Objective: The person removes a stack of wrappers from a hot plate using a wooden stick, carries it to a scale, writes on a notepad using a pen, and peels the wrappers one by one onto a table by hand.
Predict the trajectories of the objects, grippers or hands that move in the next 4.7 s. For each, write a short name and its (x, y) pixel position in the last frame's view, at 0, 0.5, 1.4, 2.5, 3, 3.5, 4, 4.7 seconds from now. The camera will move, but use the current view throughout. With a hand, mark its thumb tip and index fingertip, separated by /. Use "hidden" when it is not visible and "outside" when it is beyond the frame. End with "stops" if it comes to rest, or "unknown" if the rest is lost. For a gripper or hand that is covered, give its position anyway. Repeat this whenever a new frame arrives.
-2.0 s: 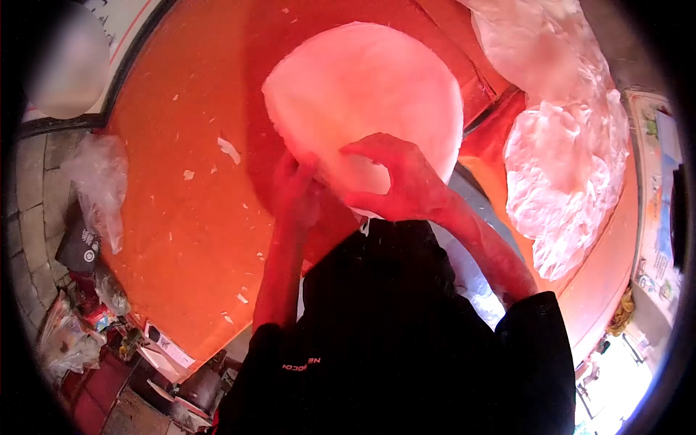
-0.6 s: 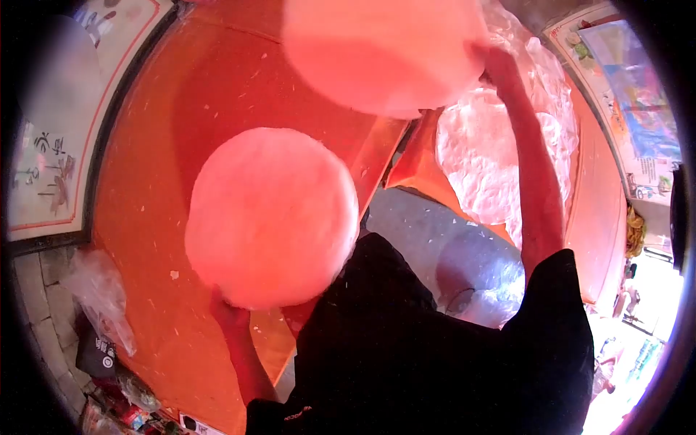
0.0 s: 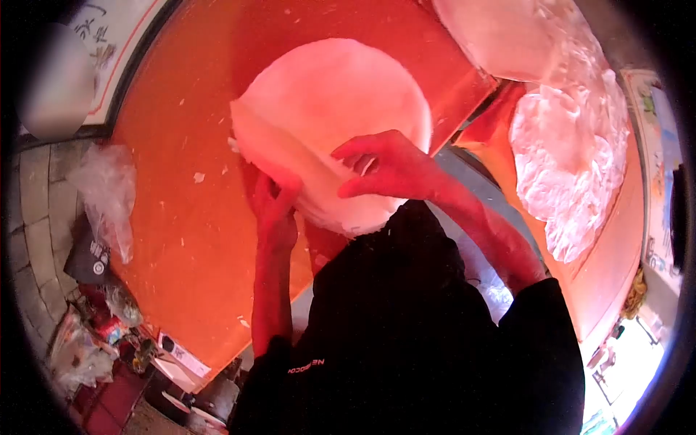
stack of round wrappers: (332, 136) (318, 161) (335, 140) (316, 161) (307, 155) (305, 154) (301, 155) (294, 172)
thin round wrapper: (335, 122) (356, 78) (521, 78) (521, 78) hidden hidden hidden hidden
thin round wrapper: hidden hidden (339, 127) (341, 103) (489, 70) (486, 77) stops
thin round wrapper: hidden hidden hidden hidden hidden (311, 142) (310, 141) (316, 112)
left hand: (292, 179)/(275, 145) (277, 210)/(273, 185) (309, 172)/(282, 142) (293, 194)/(277, 173) (242, 219)/(247, 203) (270, 196)/(261, 171) (275, 197)/(263, 174) (262, 219)/(256, 198)
right hand: (345, 193)/(337, 160) (390, 110)/(388, 112) (349, 189)/(342, 157) (362, 121)/(369, 122) (552, 92)/(568, 91) (306, 203)/(299, 168) (295, 208)/(295, 166) (342, 132)/(347, 129)

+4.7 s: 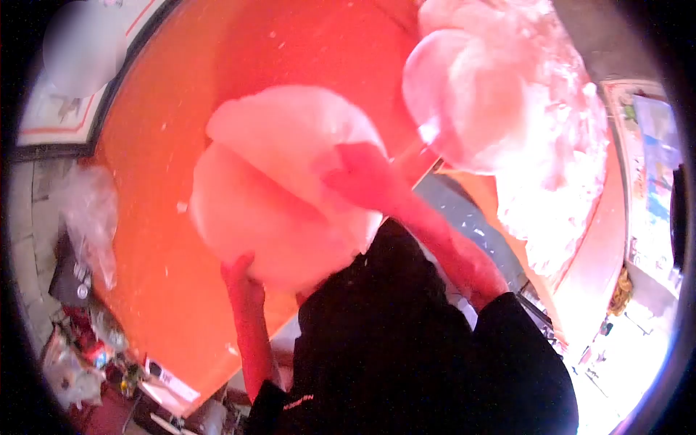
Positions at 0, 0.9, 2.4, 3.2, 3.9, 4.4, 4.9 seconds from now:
stack of round wrappers: (277, 207) (291, 180) (294, 190) (292, 178) (276, 199) (280, 194) (288, 192)
thin round wrapper: (299, 147) (416, 2) (416, 2) (416, 2) hidden hidden hidden
thin round wrapper: hidden hidden hidden (299, 167) (291, 175) (287, 180) (395, 73)
left hand: (248, 256)/(240, 232) (258, 239)/(247, 205) (249, 262)/(250, 249) (263, 235)/(248, 208) (267, 235)/(242, 210) (262, 244)/(239, 219) (244, 265)/(236, 240)
right hand: (327, 171)/(331, 167) (340, 168)/(323, 150) unknown

